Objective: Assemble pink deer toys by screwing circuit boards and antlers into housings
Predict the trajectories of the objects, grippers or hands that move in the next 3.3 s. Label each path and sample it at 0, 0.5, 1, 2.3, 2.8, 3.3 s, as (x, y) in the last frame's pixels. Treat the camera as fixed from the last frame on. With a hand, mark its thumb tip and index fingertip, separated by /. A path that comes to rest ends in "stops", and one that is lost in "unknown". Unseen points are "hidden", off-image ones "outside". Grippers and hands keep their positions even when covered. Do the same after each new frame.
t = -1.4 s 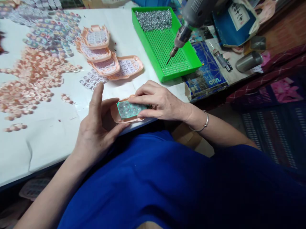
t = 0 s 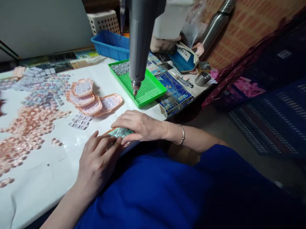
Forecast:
pink toy back housing: (120, 136) (125, 132) (130, 126) stops
green circuit board: (120, 134) (123, 132) (128, 125) stops
gray electric screwdriver: (142, 32) (151, 15) (162, 27) (145, 51) (141, 52) (168, 20)
left hand: (119, 144)/(124, 141) (121, 144)/(126, 140) (125, 139)/(131, 133) (126, 136)/(130, 135) (125, 137)/(132, 134) (120, 138)/(129, 131)
right hand: (118, 139)/(112, 127) (147, 41)/(134, 34) (142, 46)/(144, 58) (111, 81)/(120, 77) (111, 90)/(121, 86) (147, 36)/(152, 50)

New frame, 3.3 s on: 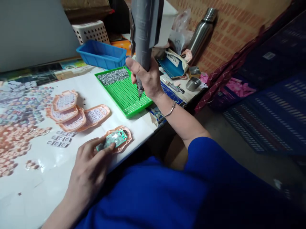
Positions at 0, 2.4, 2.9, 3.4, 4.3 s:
pink toy back housing: (116, 140) (76, 167) (69, 171) (59, 177) (61, 175)
green circuit board: (113, 140) (80, 166) (70, 170) (58, 175) (60, 173)
gray electric screwdriver: (144, 32) (103, 89) (106, 67) (110, 31) (124, 68)
left hand: (105, 154)/(114, 146) (107, 151)/(96, 132) (104, 153)/(101, 140) (100, 154)/(68, 131) outside
right hand: (120, 50)/(133, 62) (24, 168)/(55, 144) unknown

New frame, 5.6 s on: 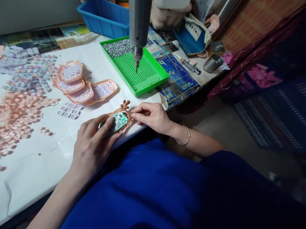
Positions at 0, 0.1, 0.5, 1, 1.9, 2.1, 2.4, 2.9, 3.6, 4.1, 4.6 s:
pink toy back housing: (118, 123) (117, 123) (116, 124) (117, 123) (117, 122) (117, 122) (116, 123) (116, 123) (73, 126) outside (17, 133)
green circuit board: (116, 122) (116, 122) (115, 123) (116, 122) (116, 121) (116, 121) (115, 122) (115, 122) (67, 125) hidden hidden
brown antler piece: (128, 109) (129, 109) (130, 109) (131, 110) (132, 115) (132, 115) (133, 115) (133, 115) (103, 90) outside outside
left hand: (117, 133)/(119, 115) (117, 133)/(118, 114) (116, 132)/(118, 117) (116, 132)/(117, 117) (116, 133)/(119, 118) (116, 133)/(118, 117) (117, 132)/(118, 118) (116, 131)/(117, 118) (93, 129)/(75, 104) (83, 108)/(48, 68) (76, 115)/(84, 110)
right hand: (129, 115)/(132, 117) (130, 115)/(133, 118) (131, 115)/(136, 120) (131, 116)/(136, 119) (125, 109)/(122, 109) (125, 109)/(124, 110) (124, 109)/(122, 110) (123, 108)/(122, 109) (110, 105)/(113, 83) (25, 80)/(39, 50) (50, 68)/(65, 63)

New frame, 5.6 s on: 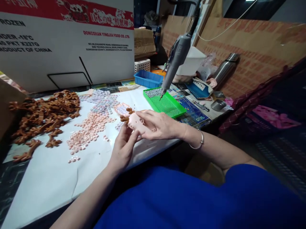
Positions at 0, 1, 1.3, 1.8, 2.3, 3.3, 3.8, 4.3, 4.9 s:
pink toy back housing: (142, 125) (150, 135) (143, 132) (159, 138) (164, 134) stops
gray electric screwdriver: (176, 60) (176, 60) (176, 60) (176, 60) (199, 73) (221, 75) (218, 82) (199, 79) (206, 78)
brown antler piece: (127, 114) (139, 128) (126, 125) (154, 121) (162, 118) stops
pink toy front housing with keypad: (141, 132) (148, 141) (142, 140) hidden hidden hidden hidden hidden hidden
left hand: (140, 129)/(138, 123) (147, 136)/(140, 130) (144, 132)/(133, 125) (162, 129)/(156, 128) (172, 124)/(161, 125) (169, 123)/(160, 122) (171, 122)/(160, 121) (175, 123)/(162, 122) (169, 126)/(160, 123)
right hand: (139, 134)/(133, 113) (150, 135)/(148, 130) (147, 141)/(150, 140) (174, 79)/(177, 65) (171, 86)/(171, 80) (184, 79)/(179, 77) (176, 93)/(171, 86) (162, 107)/(163, 101) (178, 85)/(177, 85)

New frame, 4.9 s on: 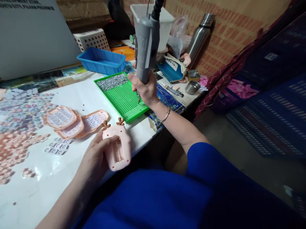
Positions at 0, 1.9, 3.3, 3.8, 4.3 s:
pink toy back housing: (117, 147) (115, 156) (109, 138) stops
gray electric screwdriver: (146, 51) hidden (138, 60) (125, 75) (132, 62)
brown antler piece: (113, 123) hidden (95, 121) (96, 122) (98, 121)
left hand: (122, 136)/(115, 129) (117, 141)/(116, 134) (110, 137)/(110, 124) (109, 137)/(110, 122) (112, 137)/(108, 121)
right hand: (123, 68)/(131, 69) (46, 140)/(75, 123) (90, 98)/(97, 81) (85, 138)/(93, 112) (97, 105)/(114, 107)

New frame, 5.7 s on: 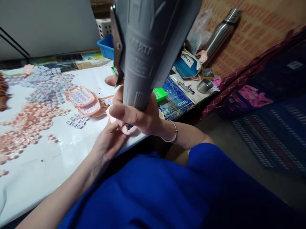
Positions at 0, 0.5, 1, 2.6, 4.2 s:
pink toy back housing: (122, 123) (112, 131) (99, 140) hidden hidden

